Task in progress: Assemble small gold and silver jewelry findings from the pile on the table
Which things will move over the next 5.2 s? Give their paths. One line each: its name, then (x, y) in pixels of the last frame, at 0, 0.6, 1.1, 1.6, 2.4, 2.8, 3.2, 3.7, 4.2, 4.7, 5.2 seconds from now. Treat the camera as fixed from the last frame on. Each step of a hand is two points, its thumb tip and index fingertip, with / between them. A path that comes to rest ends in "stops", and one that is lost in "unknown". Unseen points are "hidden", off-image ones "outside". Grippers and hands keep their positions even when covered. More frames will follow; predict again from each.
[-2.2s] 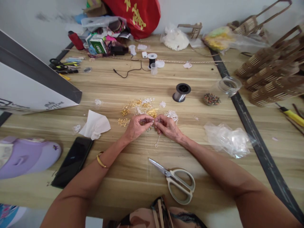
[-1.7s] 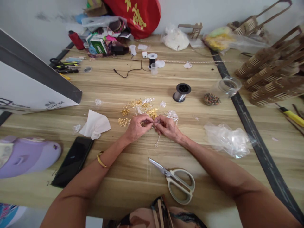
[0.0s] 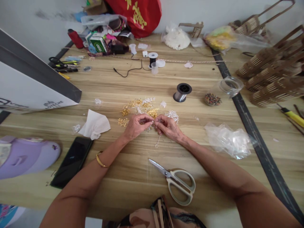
left hand: (153, 123)/(154, 121) (154, 123)/(154, 123) (153, 123)/(153, 123) (153, 124)/(154, 122) (153, 124)/(153, 124) (153, 124)/(153, 123) (153, 123)/(152, 122) (154, 129)/(154, 127) (156, 135)/(156, 132) (154, 132)/(153, 129) (152, 129)/(150, 125)
right hand: (155, 123)/(155, 124) (155, 123)/(155, 124) (154, 123)/(155, 124) (155, 123)/(155, 124) (155, 124)/(155, 124) (155, 124)/(155, 123) (155, 124)/(155, 124) (156, 125)/(157, 126) (157, 131)/(159, 131) (180, 193)/(171, 180) (187, 195)/(174, 181)

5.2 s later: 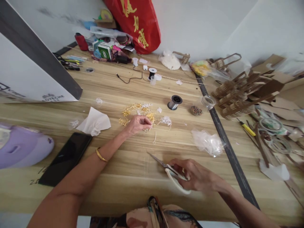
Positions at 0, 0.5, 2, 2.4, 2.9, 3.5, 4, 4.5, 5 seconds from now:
white-handled scissors: (171, 171) (166, 137) (167, 139) (167, 138) (167, 138) (167, 138) (165, 139) (164, 141) (167, 138)
right hand: (180, 182)/(169, 172) (175, 140)/(161, 138) (174, 133)/(161, 140) (174, 133)/(161, 140) (173, 133)/(162, 140) (172, 133)/(161, 139) (167, 136)/(160, 140) (164, 137)/(158, 141) (164, 135)/(161, 140)

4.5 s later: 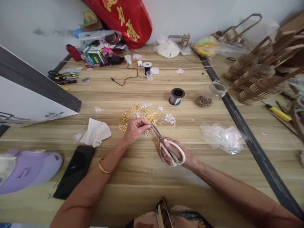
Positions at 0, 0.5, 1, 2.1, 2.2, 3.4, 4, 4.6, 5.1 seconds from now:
white-handled scissors: (166, 145) (168, 142) (169, 142) (163, 165) stops
thin silver chain with ring clasp: (157, 138) (158, 138) (158, 135) (158, 135) (158, 135) (161, 136) (165, 142) stops
left hand: (152, 127)/(151, 126) (155, 130)/(153, 129) (151, 126)/(150, 125) (153, 128)/(153, 125) (154, 129)/(154, 126) (156, 134)/(157, 131) (156, 131)/(155, 122) (156, 129)/(152, 119) (157, 128)/(153, 130)
right hand: (164, 143)/(160, 146) (165, 140)/(163, 144) (167, 144)/(163, 144) (164, 157)/(162, 152) (164, 141)/(159, 135) (170, 140)/(163, 139) (160, 125)/(159, 126) (154, 128)/(154, 128) (155, 128)/(156, 131)

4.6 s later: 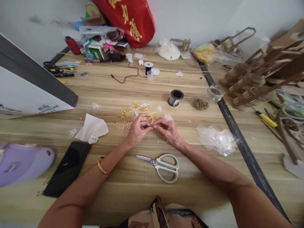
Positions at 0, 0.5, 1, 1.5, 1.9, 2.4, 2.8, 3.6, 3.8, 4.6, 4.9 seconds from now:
left hand: (155, 128)/(151, 118) (156, 127)/(152, 128) (154, 128)/(151, 134) (154, 125)/(151, 132) (154, 123)/(154, 124) (154, 127)/(154, 129) (152, 124)/(152, 125) stops
right hand: (154, 127)/(153, 126) (154, 127)/(154, 130) (155, 131)/(154, 131) (156, 127)/(155, 128) (160, 124)/(159, 125) (160, 123)/(159, 124) stops

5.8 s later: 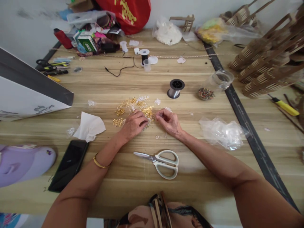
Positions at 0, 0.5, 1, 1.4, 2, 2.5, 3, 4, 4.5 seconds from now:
right hand: (157, 117)/(157, 118) (157, 117)/(156, 118) (156, 119)/(155, 120) (155, 122)/(155, 123) stops

